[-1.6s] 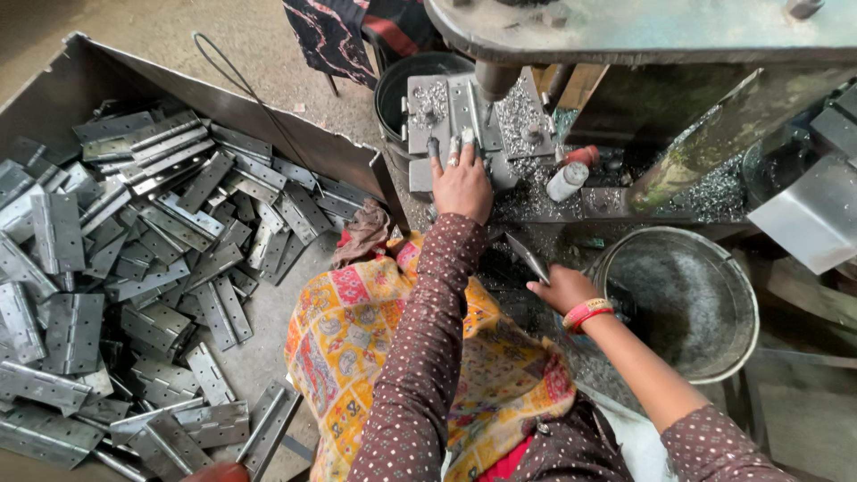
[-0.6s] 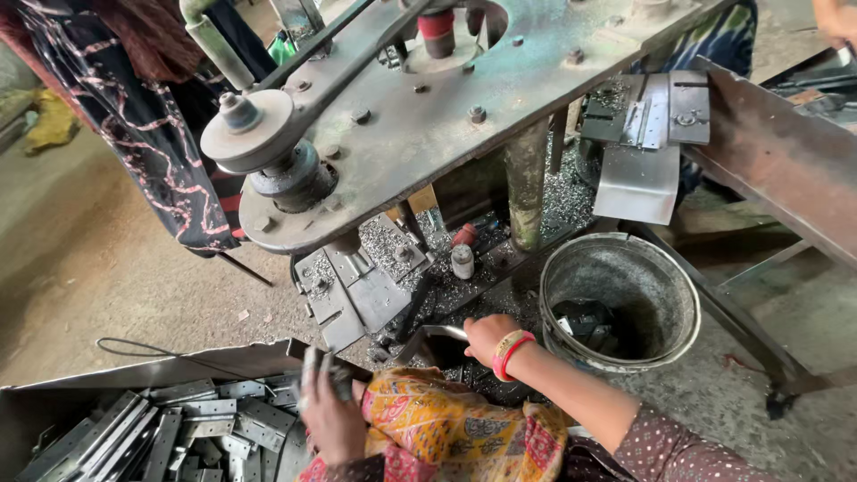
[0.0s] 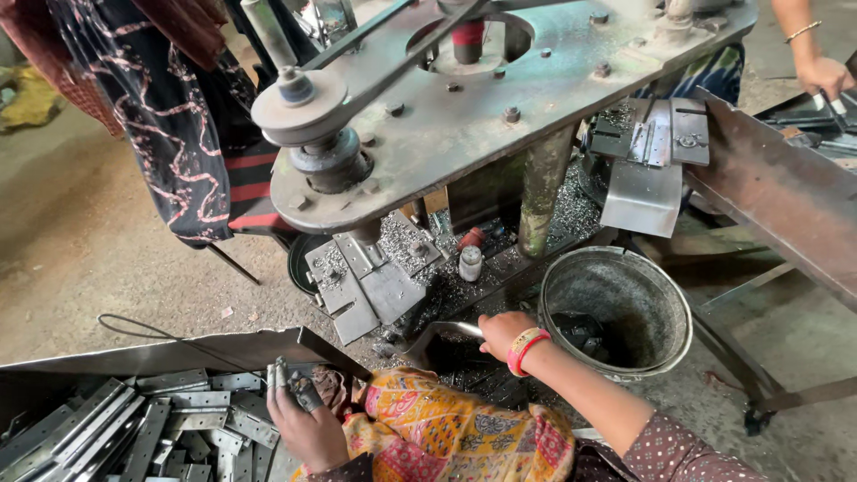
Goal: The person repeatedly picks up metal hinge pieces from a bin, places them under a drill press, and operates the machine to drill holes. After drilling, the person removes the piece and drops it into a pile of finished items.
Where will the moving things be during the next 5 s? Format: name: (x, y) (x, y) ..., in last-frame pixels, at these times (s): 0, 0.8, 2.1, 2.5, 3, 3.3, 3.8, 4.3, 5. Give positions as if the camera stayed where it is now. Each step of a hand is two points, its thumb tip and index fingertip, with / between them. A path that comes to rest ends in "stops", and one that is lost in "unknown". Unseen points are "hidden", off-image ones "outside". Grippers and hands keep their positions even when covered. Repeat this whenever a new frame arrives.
left hand: (301, 382)/(276, 374) (303, 388)/(279, 384) (317, 408)/(288, 392) (313, 408)/(285, 397) (308, 392)/(281, 378) (316, 391)/(288, 369) (318, 387)/(290, 367) (317, 395)/(287, 376) (327, 397)/(301, 391)
right hand: (483, 348)/(491, 332) (483, 349)/(493, 336) (480, 354)/(491, 340) (482, 350)/(492, 337) (489, 389)/(473, 331) (498, 351)/(505, 342) (495, 349)/(492, 331) stops

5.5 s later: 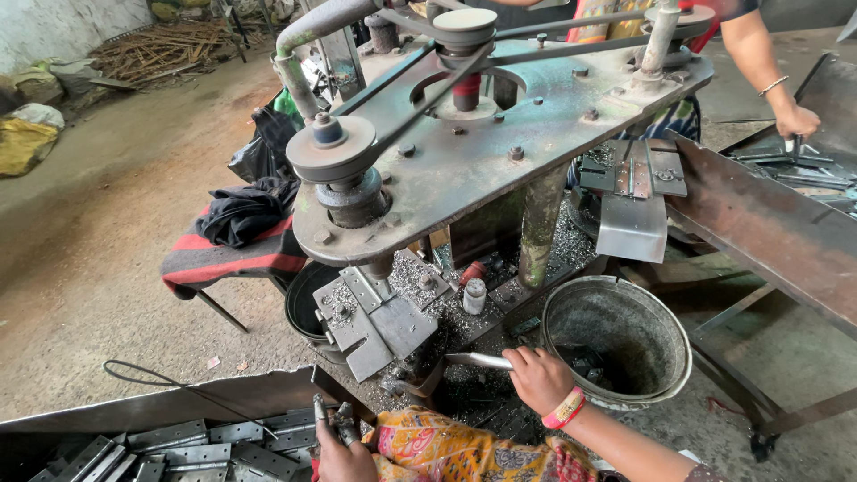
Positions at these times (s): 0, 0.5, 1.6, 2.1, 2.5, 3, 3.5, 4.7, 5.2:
metal drill press lever handle: (487, 360) (486, 365) (486, 359) (486, 358) (482, 350) (476, 348) (442, 326) (483, 343) (474, 350)
left hand: (348, 424)/(320, 418) (347, 421)/(320, 408) (347, 420)/(317, 408) (347, 418)/(317, 405) (346, 419)/(321, 405) (351, 423)/(322, 400) (277, 448)/(244, 428) outside outside
right hand: (514, 368)/(508, 350) (511, 377)/(507, 360) (512, 370)/(507, 350) (513, 366)/(511, 353) (517, 354)/(519, 351) (503, 358)/(511, 354) (465, 339)/(470, 327) (511, 351)/(512, 349) (492, 354)/(494, 348)

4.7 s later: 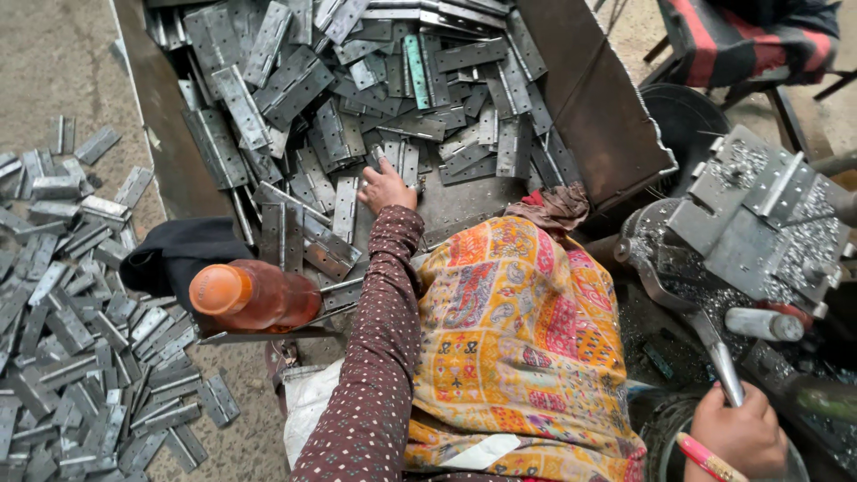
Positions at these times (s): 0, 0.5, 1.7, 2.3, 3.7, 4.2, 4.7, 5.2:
metal drill press lever handle: (723, 367) (732, 365) (726, 357) (719, 354) (709, 354) (713, 355) (683, 351) (681, 355)
steel hinge: (779, 186) (779, 186) (779, 186) (779, 186) (835, 155) hidden hidden hidden
steel hinge: (398, 161) (425, 155) (807, 279) (810, 246) (817, 223) (821, 221) (843, 204) (841, 187)
left hand: (412, 189)/(379, 156) (428, 173)/(405, 147) (733, 304)/(744, 271) (756, 255)/(755, 233) (748, 245)/(747, 228) (746, 253)/(735, 242) (757, 243)/(758, 230) (754, 220)/(747, 216)
right hand: (726, 404)/(733, 406) (733, 388)/(746, 392) (706, 380)/(727, 394) (700, 374)/(717, 388) (687, 366)/(704, 385) (692, 365)/(708, 386) (667, 366)/(678, 387) (668, 367)/(681, 384)

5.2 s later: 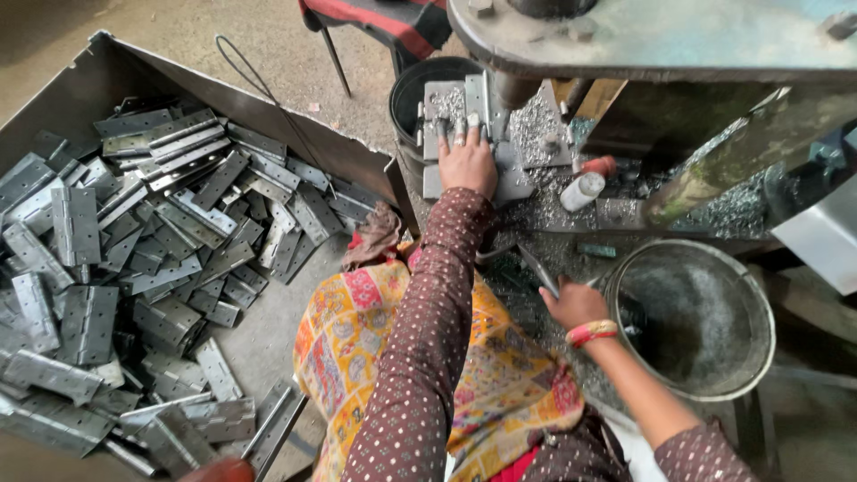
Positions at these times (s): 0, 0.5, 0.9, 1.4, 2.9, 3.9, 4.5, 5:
metal drill press lever handle: (541, 272) (556, 252) (559, 260) (559, 260) (538, 264) (536, 271) (541, 271) (550, 264)
steel hinge: (485, 106) (510, 170) (528, 185) (472, 170) (489, 138) (486, 116) (487, 104) (482, 113)
left hand: (480, 155)/(480, 154) (513, 219)/(506, 204) (523, 206)/(515, 200) (475, 202)/(461, 178) (488, 176)/(483, 166) (491, 165)/(489, 157) (486, 153)/(484, 156) (366, 176)/(358, 163)
right hand: (539, 288)/(560, 291) (565, 235)/(585, 225) (575, 233)/(597, 223) (572, 235)/(589, 228) (540, 284)/(564, 282) (536, 287)/(559, 287) (541, 289)/(566, 287) (549, 285)/(578, 288)

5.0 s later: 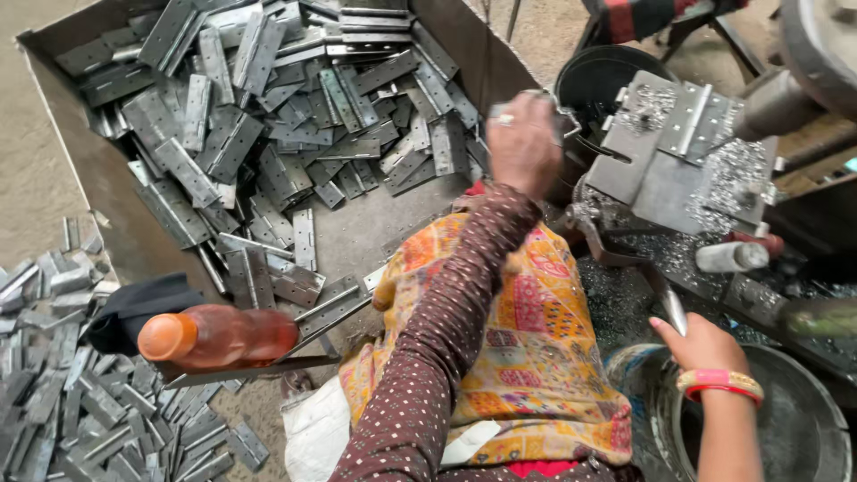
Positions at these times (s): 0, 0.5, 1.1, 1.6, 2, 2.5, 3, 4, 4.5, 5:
metal drill press lever handle: (669, 304) (673, 304) (673, 297) (670, 299) (666, 301) (659, 303) (650, 304) (672, 297) (678, 297) (673, 311)
steel hinge: (694, 123) (694, 123) (694, 123) (694, 123) (715, 101) (728, 97) (728, 97) hidden hidden hidden
steel hinge: (449, 145) (444, 135) (491, 142) (702, 180) (702, 171) (705, 168) (705, 165) (715, 132) (722, 122) (726, 121)
left hand: (545, 128)/(545, 111) (450, 170)/(430, 154) (484, 160)/(483, 144) (671, 230)/(687, 205) (666, 209)/(663, 195) (661, 212)/(658, 204) (656, 214)/(654, 204) (675, 186)/(669, 185) (671, 173)/(667, 174) (674, 163)/(669, 165)
right hand: (656, 323)/(682, 342) (661, 322)/(683, 345) (654, 313)/(681, 325) (652, 312)/(679, 324) (646, 314)/(672, 326) (644, 321)/(666, 332) (631, 330)/(649, 341) (650, 312)/(678, 322) (658, 317)/(685, 326) (661, 317)/(688, 321)

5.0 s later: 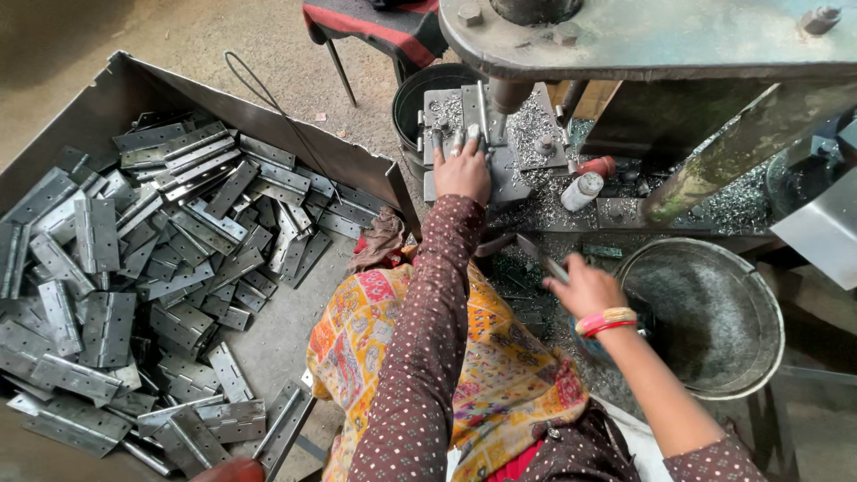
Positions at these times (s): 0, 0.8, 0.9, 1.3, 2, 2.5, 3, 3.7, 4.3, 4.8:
metal drill press lever handle: (550, 266) (556, 257) (556, 257) (556, 257) (543, 267) (540, 268) (541, 274) (540, 272) (569, 266) (567, 259)
steel hinge: (482, 115) (478, 161) (467, 162) (493, 161) (490, 160) (485, 138) (488, 129) (480, 107) (507, 115) (507, 115)
left hand: (478, 157)/(480, 159) (509, 168)/(510, 155) (495, 189)/(495, 157) (500, 202)/(487, 193) (488, 194)/(483, 183) (482, 187)/(480, 176) (487, 169)/(485, 160) (477, 155)/(481, 157) (264, 246)/(254, 240) (246, 302)/(236, 288)
right hand: (548, 276)/(570, 267) (571, 241)/(605, 220) (570, 240)/(602, 220) (567, 244)/(595, 223) (542, 286)/(563, 282) (540, 294)/(559, 295) (543, 294)/(562, 295) (545, 297)/(568, 299) (569, 286)/(591, 290) (568, 281)/(591, 283)

